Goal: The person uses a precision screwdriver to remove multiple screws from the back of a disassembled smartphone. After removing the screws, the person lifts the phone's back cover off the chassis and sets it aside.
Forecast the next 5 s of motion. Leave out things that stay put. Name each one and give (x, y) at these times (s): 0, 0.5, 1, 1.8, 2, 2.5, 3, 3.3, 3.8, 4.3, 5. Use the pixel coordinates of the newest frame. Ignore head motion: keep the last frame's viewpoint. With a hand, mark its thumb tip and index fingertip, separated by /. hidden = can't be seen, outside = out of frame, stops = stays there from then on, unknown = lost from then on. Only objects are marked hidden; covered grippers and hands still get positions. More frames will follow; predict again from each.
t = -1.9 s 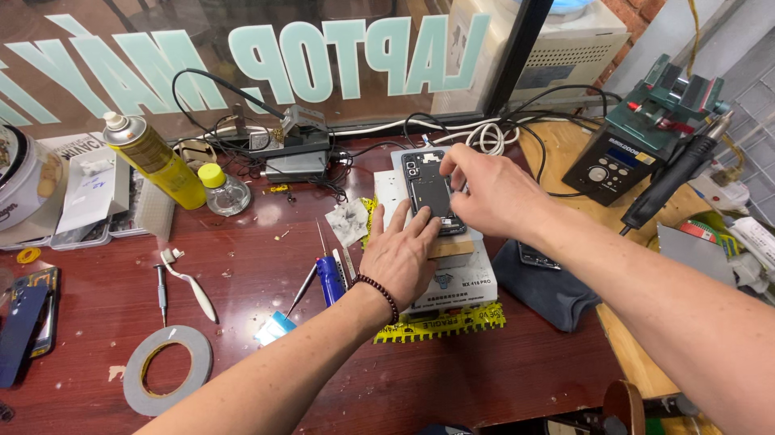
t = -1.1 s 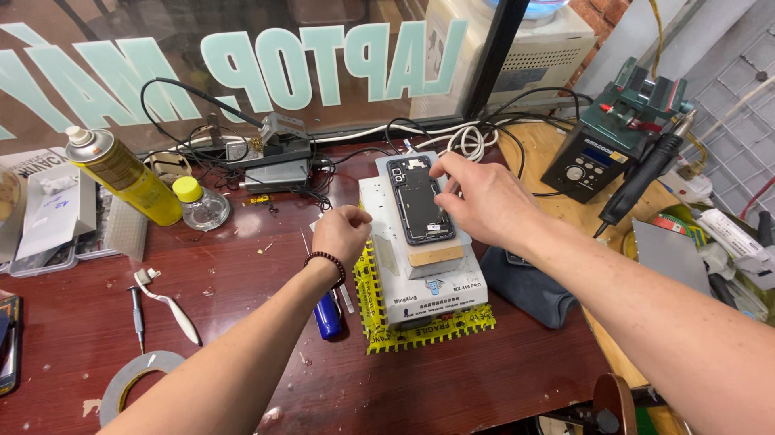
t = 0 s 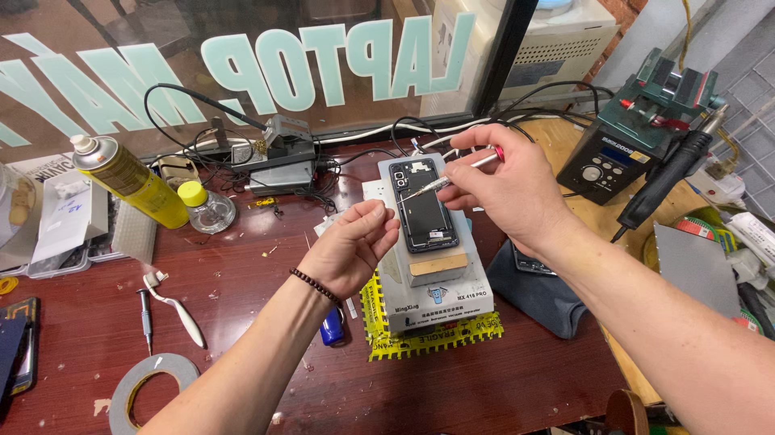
silver precision screwdriver with red cap: (453, 176) (448, 174) (448, 181) (438, 194) (438, 195) (439, 195) (445, 198) stops
left hand: (375, 208)/(378, 206) (378, 201)/(386, 197) (400, 211)/(402, 206) (402, 249)/(425, 207) (393, 238)/(406, 195) (381, 238)/(387, 230) (393, 237)/(397, 236) (394, 238)/(396, 236) (394, 237)/(395, 233) (392, 236)/(393, 234) (386, 236)/(389, 236)
right hand: (451, 170)/(454, 149) (443, 168)/(443, 146) (441, 182)/(434, 155) (437, 202)/(422, 183) (427, 205)/(436, 182) (433, 208)/(434, 186) (440, 200)/(433, 185) (440, 208)/(447, 192) (434, 210)/(430, 184) (435, 208)/(431, 188) (443, 205)/(436, 186)

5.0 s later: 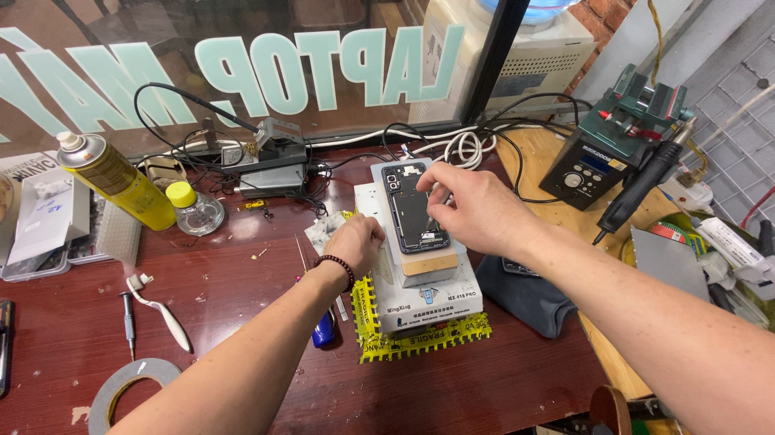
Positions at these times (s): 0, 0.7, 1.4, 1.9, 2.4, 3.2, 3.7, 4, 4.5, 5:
silver precision screwdriver with red cap: (436, 203) (442, 181) (436, 180) (459, 177) (450, 194) (447, 197) (455, 200) (457, 197) (453, 204) (460, 196)
left hand: (375, 240)/(378, 240) (370, 216)/(366, 205) (375, 206)/(380, 198) (424, 213)/(425, 200) (407, 242)/(446, 179) (387, 216)/(393, 203) (422, 256)/(429, 241) (423, 251)/(429, 238) (424, 252)/(432, 239) (393, 224)/(400, 210)
right hand: (432, 208)/(426, 191) (437, 177)/(439, 159) (430, 175)/(431, 156) (458, 176)/(452, 156) (449, 193)/(441, 175) (445, 194)/(440, 182) (441, 198)/(437, 187) (442, 196)/(459, 183) (440, 196)/(461, 189) (447, 199)/(453, 180)

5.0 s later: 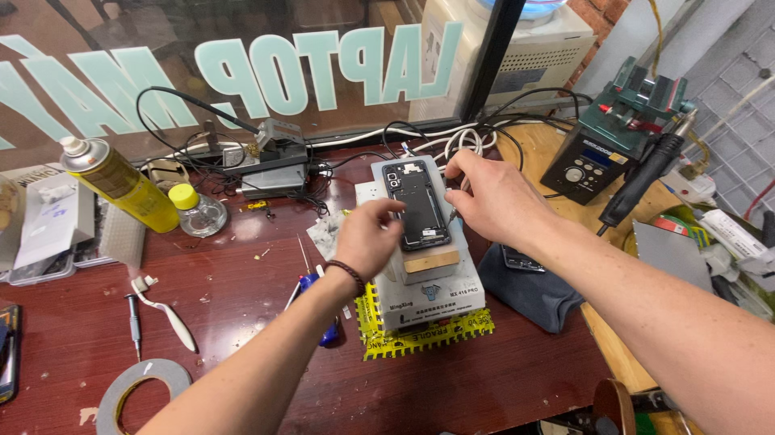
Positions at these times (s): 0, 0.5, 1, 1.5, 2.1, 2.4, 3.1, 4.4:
silver precision screwdriver with red cap: (461, 193) (469, 190) (477, 181) (458, 163) (456, 166) (463, 173) (455, 196) (448, 199)
left hand: (395, 223)/(401, 209) (384, 244)/(383, 240) (366, 222)/(364, 218) (388, 190)/(395, 183) (393, 190)/(397, 182) (403, 200)/(406, 192) (414, 248)/(444, 200) (426, 246)/(428, 227)
right hand: (448, 196)/(454, 177) (457, 184)/(465, 171) (474, 173)/(475, 154) (460, 150)/(462, 129) (460, 157)/(460, 137) (460, 167)/(459, 144) (456, 196)/(447, 180) (442, 203)/(453, 188)

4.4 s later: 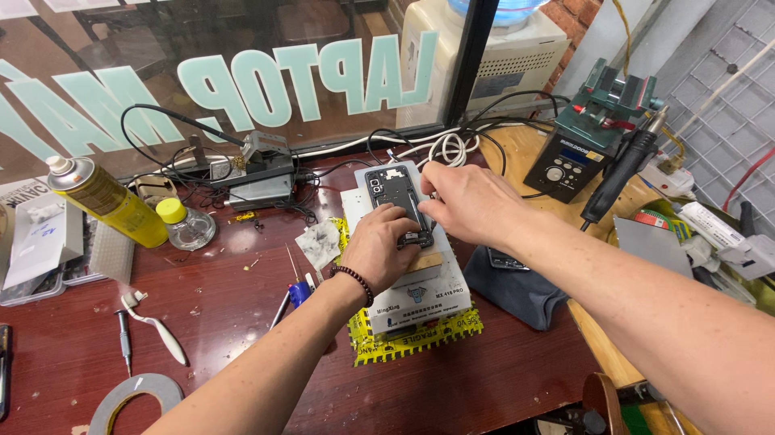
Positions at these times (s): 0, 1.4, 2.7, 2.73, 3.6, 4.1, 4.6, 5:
silver precision screwdriver with red cap: (434, 203) (444, 208) (448, 211) (448, 211) (438, 189) (429, 183) (421, 187) (418, 185)
left hand: (415, 250)/(417, 232) (369, 253)/(370, 244) (371, 252)/(372, 240) (371, 251)/(371, 241) (353, 221)/(349, 215) (355, 214)/(362, 204) (361, 211)/(368, 205) (370, 217)/(373, 213)
right hand: (429, 207)/(438, 192) (437, 201)/(436, 187) (445, 207)/(436, 194) (444, 207)/(436, 194) (433, 185)/(433, 165) (426, 176)/(430, 157) (416, 182)/(419, 162) (413, 184)/(409, 163)

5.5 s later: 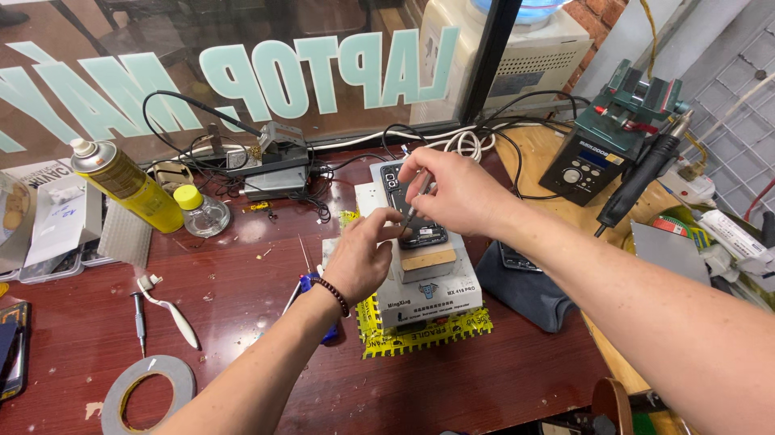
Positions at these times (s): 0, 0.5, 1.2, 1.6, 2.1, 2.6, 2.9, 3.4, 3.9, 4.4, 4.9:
silver precision screwdriver with red cap: (418, 199) (410, 208) (407, 205) (409, 207) (407, 206) (407, 207) (409, 205) (430, 184) (430, 181) (435, 189) (429, 203)
left hand: (387, 247)/(398, 220) (380, 263)/(402, 230) (380, 238)/(378, 230) (383, 239)/(387, 236) (373, 238)/(372, 240) (365, 226)/(362, 224) (363, 236)/(358, 222) (380, 225)/(380, 215) (381, 219)/(382, 207) (407, 230)/(404, 209) (395, 252)/(412, 208)
right hand: (418, 200)/(409, 183) (407, 206)/(398, 194) (410, 209)/(398, 196) (416, 217)/(397, 201) (409, 216)/(412, 197) (402, 210)/(412, 191) (406, 208)/(405, 191) (425, 173)/(422, 157) (426, 173)/(423, 157) (430, 189)/(423, 170) (423, 205)/(417, 193)

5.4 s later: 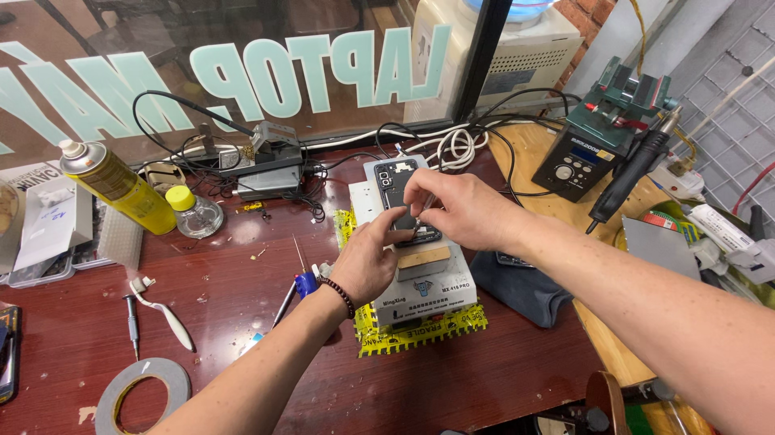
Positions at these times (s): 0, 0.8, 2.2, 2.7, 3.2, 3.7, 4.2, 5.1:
silver precision screwdriver with red cap: (424, 209) (422, 208) (427, 202) (505, 200) (477, 223) (459, 198) (454, 208) (254, 295)
left hand: (389, 252)/(402, 208) (403, 240)/(368, 210) (414, 244)/(378, 210) (424, 243)/(385, 219) (416, 248)/(378, 230) (400, 240)/(360, 189) (408, 248)/(377, 203) (257, 315)/(249, 314)
right hand: (419, 215)/(412, 201) (408, 218)/(417, 195) (415, 209)/(425, 189) (502, 184)/(492, 178) (448, 227)/(454, 231) (432, 212)/(433, 188) (430, 225)/(423, 191) (426, 205)/(431, 170)

